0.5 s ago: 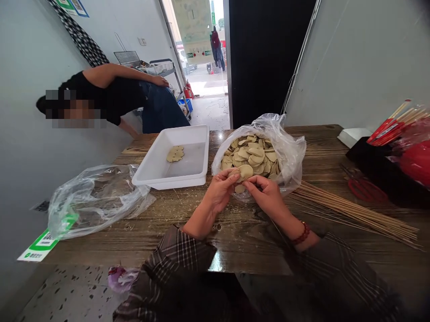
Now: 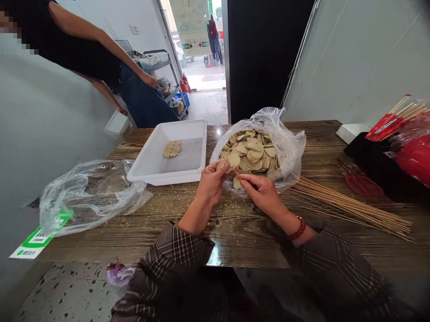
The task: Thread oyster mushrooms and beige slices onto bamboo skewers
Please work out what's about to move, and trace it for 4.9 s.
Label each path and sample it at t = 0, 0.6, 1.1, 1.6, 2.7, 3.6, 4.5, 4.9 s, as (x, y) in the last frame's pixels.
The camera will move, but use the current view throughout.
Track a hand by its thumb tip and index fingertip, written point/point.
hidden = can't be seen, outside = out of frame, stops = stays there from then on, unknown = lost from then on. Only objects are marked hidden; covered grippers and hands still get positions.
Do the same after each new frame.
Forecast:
bamboo skewer: (241, 178) (253, 170) (283, 184) (275, 175) (253, 173) (244, 186) stops
round beige slice: (233, 161) (245, 162) (280, 142) (270, 150) (250, 160) (240, 177) stops
left hand: (232, 163)/(231, 160) (235, 164)/(235, 160) (239, 166)/(241, 166) (238, 182)/(236, 179) (229, 170)/(225, 166) (220, 165)/(219, 160) (221, 166)/(224, 163) (229, 168)/(228, 165)
right hand: (242, 182)/(234, 178) (252, 172)/(247, 174) (279, 154)/(272, 155) (270, 160)/(261, 161) (253, 174)/(247, 174) (245, 190)/(241, 191) stops

